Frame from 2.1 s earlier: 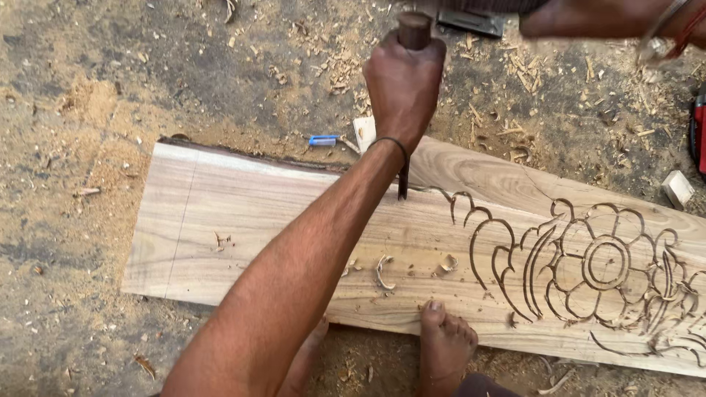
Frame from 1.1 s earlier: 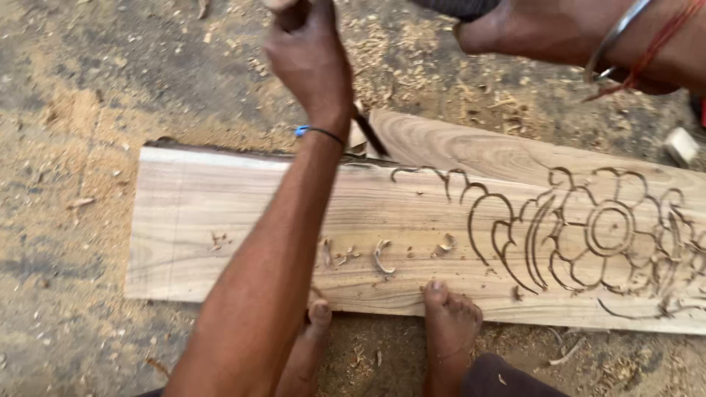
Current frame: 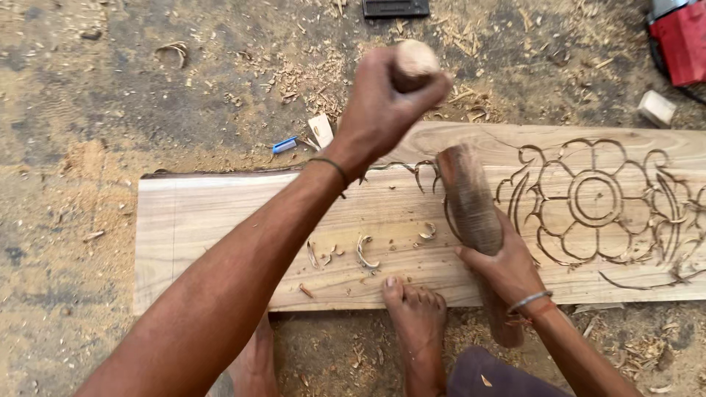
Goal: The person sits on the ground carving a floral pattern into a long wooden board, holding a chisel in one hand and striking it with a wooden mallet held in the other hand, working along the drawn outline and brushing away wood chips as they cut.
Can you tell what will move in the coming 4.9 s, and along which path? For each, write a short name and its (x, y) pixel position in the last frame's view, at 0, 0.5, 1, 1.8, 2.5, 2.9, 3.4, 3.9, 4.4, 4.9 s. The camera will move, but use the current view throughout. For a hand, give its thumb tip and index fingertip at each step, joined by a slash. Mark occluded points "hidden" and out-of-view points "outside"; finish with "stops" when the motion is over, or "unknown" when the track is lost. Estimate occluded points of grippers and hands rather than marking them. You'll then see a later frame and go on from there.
wooden-handled chisel: (406, 83) (490, 137) (494, 151) (502, 163) (499, 166) (499, 161) (494, 148) (489, 146) (473, 139) (460, 133)
wooden mallet: (480, 237) (488, 245) (610, 239) (604, 195) (580, 191) (576, 181) (621, 227) (575, 160) (594, 152) (598, 158)
left hand: (451, 82)/(435, 73) (508, 162)/(504, 141) (504, 180)/(478, 165) (511, 182)/(500, 176) (505, 181)/(501, 178) (502, 176)/(497, 172) (503, 161)/(491, 152) (493, 155)/(500, 147) (488, 142)/(476, 134) (477, 128)/(476, 123)
right hand: (459, 257)/(485, 210) (464, 256)/(489, 223) (472, 252)/(483, 233) (397, 294)/(407, 297) (512, 208)/(511, 204) (553, 208)/(573, 178) (568, 197)/(613, 137) (538, 183)/(577, 124) (548, 175)/(589, 118) (536, 158)/(575, 96)

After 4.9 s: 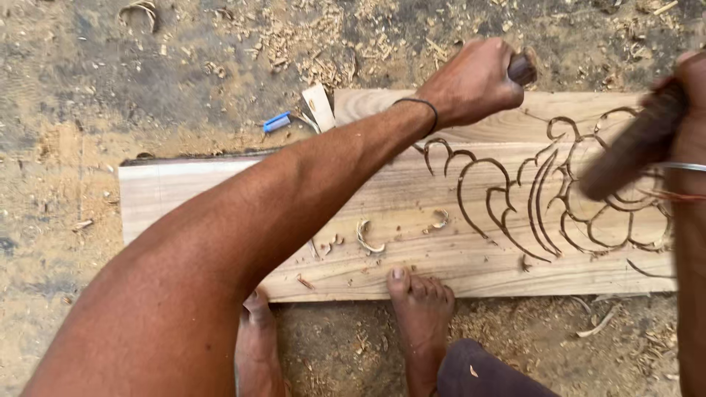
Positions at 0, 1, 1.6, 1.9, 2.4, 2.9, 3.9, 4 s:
wooden-handled chisel: (480, 99) (465, 76) (462, 76) (452, 69) (434, 70) (414, 64) (335, 70) (328, 73)
wooden mallet: (651, 127) (657, 38) (575, 46) (553, 36) outside outside outside outside
left hand: (500, 92)/(499, 86) (495, 74)/(488, 74) (487, 68)/(492, 60) (482, 59)/(476, 60) (465, 47)/(462, 52) (450, 30)/(449, 33) outside outside
right hand: (571, 127)/(628, 49) (554, 82)/outside (557, 83)/(589, 9) (553, 83)/outside (560, 55)/outside (545, 15)/outside outside outside

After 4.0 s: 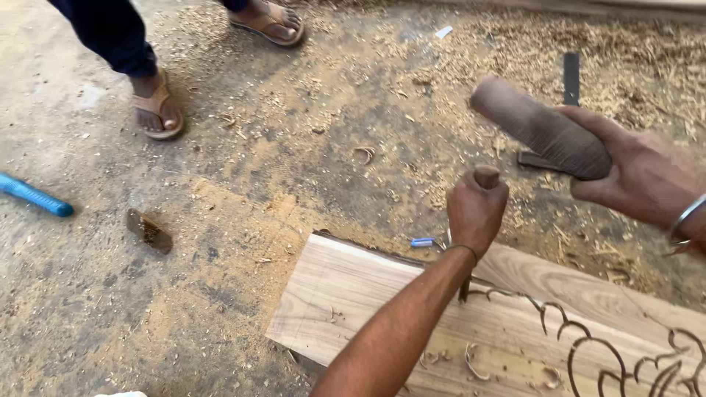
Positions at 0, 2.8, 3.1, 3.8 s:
wooden-handled chisel: (474, 229) (345, 172) (375, 231) (409, 248)
wooden mallet: (563, 143) hidden (491, 344) outside
left hand: (499, 184)/(496, 179) (345, 120)/(338, 118) (386, 177)/(376, 186) (435, 194)/(426, 202)
right hand: (575, 204)/(554, 136) (397, 238)/(382, 176) (503, 384)/(487, 315) outside/(547, 394)

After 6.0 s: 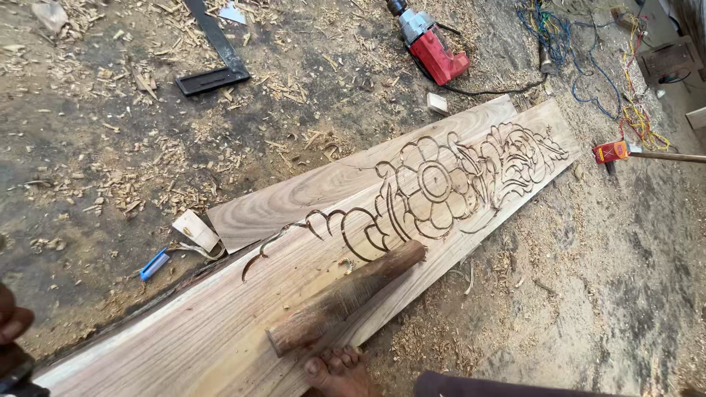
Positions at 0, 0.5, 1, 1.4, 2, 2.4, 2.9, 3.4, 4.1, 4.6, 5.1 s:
wooden-handled chisel: (15, 373) outside outside (157, 264) (289, 180) (288, 182) (315, 209) (329, 209) (333, 199) (337, 202) (332, 188)
wooden mallet: (347, 297) (347, 297) (327, 275) (372, 264) (380, 273) (379, 272) (389, 252) (429, 236) (406, 217) (439, 257) (397, 196)
left hand: (59, 239)/(53, 258) outside outside (214, 207)/(196, 205) (320, 171)/(295, 158) (323, 179)/(301, 158) (349, 226)/(329, 200) (355, 220)/(335, 214) (349, 221)/(346, 216) (358, 215)/(350, 213) (343, 195)/(334, 196)
right hand: (307, 367)/(314, 354) (347, 335)/(346, 313) (352, 291)/(348, 252) (368, 280)/(375, 250) (381, 297)/(387, 273) (382, 295)/(389, 273) (382, 284)/(393, 249) (398, 243)/(405, 197) (399, 241)/(408, 188) (406, 237)/(413, 185) (394, 215)/(393, 169)

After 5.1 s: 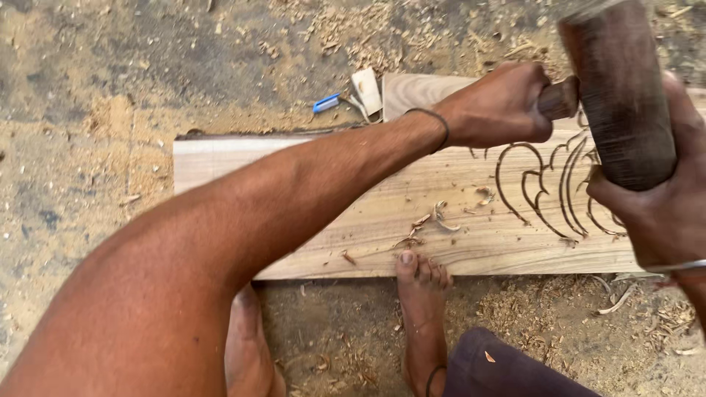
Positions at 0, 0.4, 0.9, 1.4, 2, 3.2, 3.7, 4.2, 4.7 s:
wooden-handled chisel: (527, 108) (519, 99) (510, 87) (495, 87) (480, 74) (440, 77) (417, 78) (406, 86) (383, 91)
wooden mallet: (629, 138) (633, 124) (669, 164) (606, 95) (656, 112) (564, 47) (594, 15) (626, 37) (487, 45)
left hand: (536, 123)/(524, 119) (530, 110)/(528, 103) (524, 96)/(521, 90) (513, 91)/(514, 84) (505, 70)/(500, 71) (483, 58)/(469, 57) (465, 47)/(457, 50) (452, 48)/(442, 58) (427, 48)/(414, 62)
right hand: (596, 169)/(641, 106) (599, 146)/(635, 85) (612, 125)/(643, 74) (601, 116)/(619, 67) (582, 98)/(625, 1) (574, 69)/outside (609, 47)/(649, 2) (567, 37)/outside (492, 116)/(524, 6)

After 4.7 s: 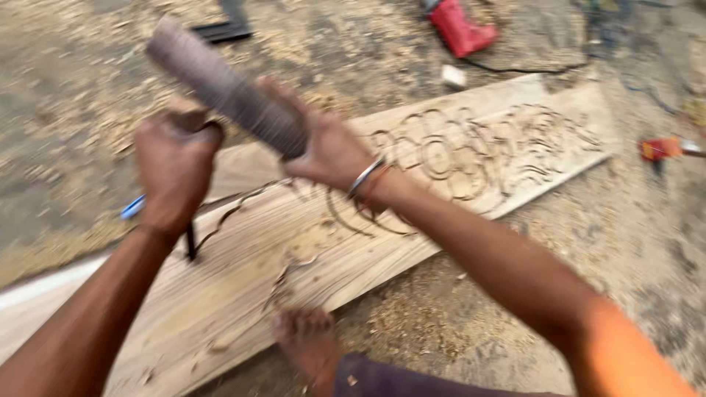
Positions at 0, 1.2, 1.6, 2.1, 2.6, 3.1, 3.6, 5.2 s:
wooden-handled chisel: (188, 176) (185, 184) (193, 174) (202, 169) (205, 167) (186, 179) (187, 181) (98, 118)
wooden mallet: (259, 116) (277, 196) (286, 195) (286, 192) (291, 193) (278, 192) (276, 191) (292, 194)
left hand: (213, 130)/(209, 143) (211, 131)/(208, 147) (223, 132)/(211, 140) (230, 120)/(224, 128) (238, 122)/(229, 103) (210, 128)/(207, 134) (210, 129)/(209, 143) (58, 37)/(89, 73)
right hand: (293, 167)/(273, 82) (289, 233)/(282, 170) (288, 226)/(283, 163) (293, 224)/(288, 167) (293, 222)/(293, 162) (286, 229)/(280, 166) (286, 230)/(280, 167) (295, 223)/(293, 166)

